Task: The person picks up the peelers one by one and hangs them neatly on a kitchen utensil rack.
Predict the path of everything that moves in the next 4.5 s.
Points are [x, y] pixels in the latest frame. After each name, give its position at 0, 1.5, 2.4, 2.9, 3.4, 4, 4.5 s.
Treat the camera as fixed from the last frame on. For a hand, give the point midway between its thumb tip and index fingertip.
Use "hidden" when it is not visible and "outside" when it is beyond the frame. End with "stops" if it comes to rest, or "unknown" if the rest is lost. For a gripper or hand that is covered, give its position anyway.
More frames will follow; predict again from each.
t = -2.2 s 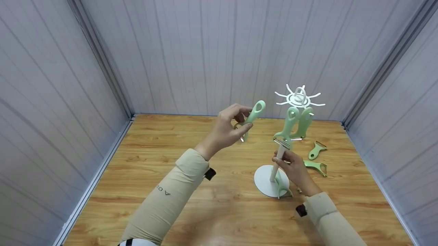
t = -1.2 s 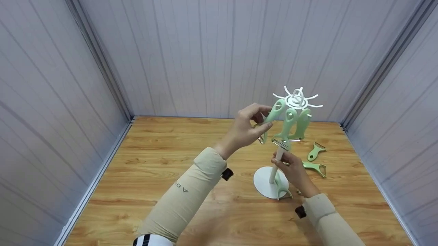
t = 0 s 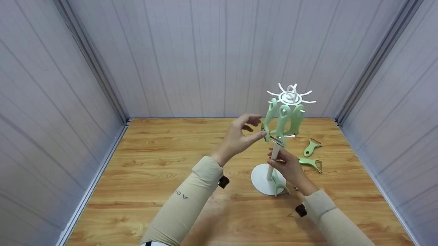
light green peeler: [278, 184] [280, 183] [287, 179] [292, 172] [294, 162] [301, 149] [308, 133]
left hand: [262, 124] [272, 148] [279, 151] stops
right hand: [267, 154] [281, 188] [286, 181] [291, 171] [293, 161] [298, 147] [305, 134]

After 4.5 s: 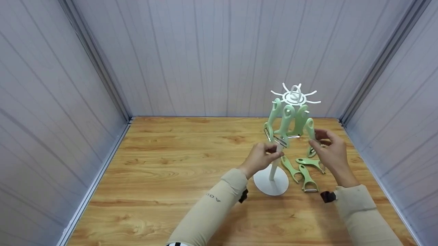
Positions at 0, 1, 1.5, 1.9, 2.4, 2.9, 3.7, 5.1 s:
light green peeler: [312, 134] [325, 115] [325, 113] [317, 114] [311, 117] [309, 119] [305, 119] [305, 119]
right hand: [308, 134] [321, 115] [320, 114] [313, 116] [307, 118] [304, 120] [313, 127] [302, 152]

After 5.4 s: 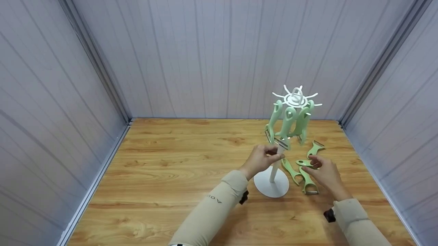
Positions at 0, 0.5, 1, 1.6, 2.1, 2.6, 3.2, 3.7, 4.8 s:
light green peeler: [308, 180] [308, 180] [306, 179] [309, 180] [311, 181] [313, 180] [315, 168] [317, 162] [322, 149]
right hand: [303, 161] [302, 170] [302, 175] [307, 178] [313, 184] [310, 181] [314, 169] [315, 162] [318, 147]

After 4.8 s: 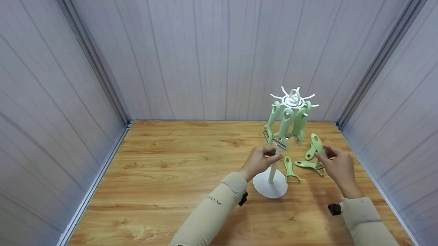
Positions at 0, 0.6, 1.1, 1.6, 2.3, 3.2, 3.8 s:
light green peeler: [320, 149] [321, 141] [322, 135] [323, 127] [321, 119] [319, 107] [308, 111]
right hand: [316, 148] [317, 141] [318, 134] [318, 127] [317, 119] [317, 105] [307, 110]

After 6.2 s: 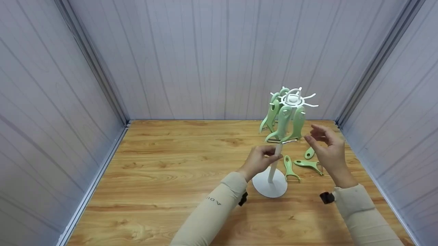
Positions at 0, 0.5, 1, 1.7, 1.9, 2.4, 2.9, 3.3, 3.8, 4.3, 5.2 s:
right hand: [306, 130] [303, 139] [303, 140] [304, 146] [303, 149] [303, 157] [303, 162] [304, 165] [304, 168] [306, 162] [306, 158]

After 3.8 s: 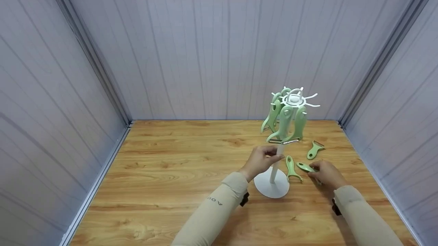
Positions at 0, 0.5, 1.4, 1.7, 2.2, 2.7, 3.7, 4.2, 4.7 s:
light green peeler: [310, 170] [312, 162] [311, 159] [310, 156] [308, 149] [309, 143] [319, 130] [324, 124] [326, 121]
right hand: [306, 168] [309, 162] [308, 159] [307, 156] [304, 149] [305, 142] [313, 129] [320, 125] [322, 122]

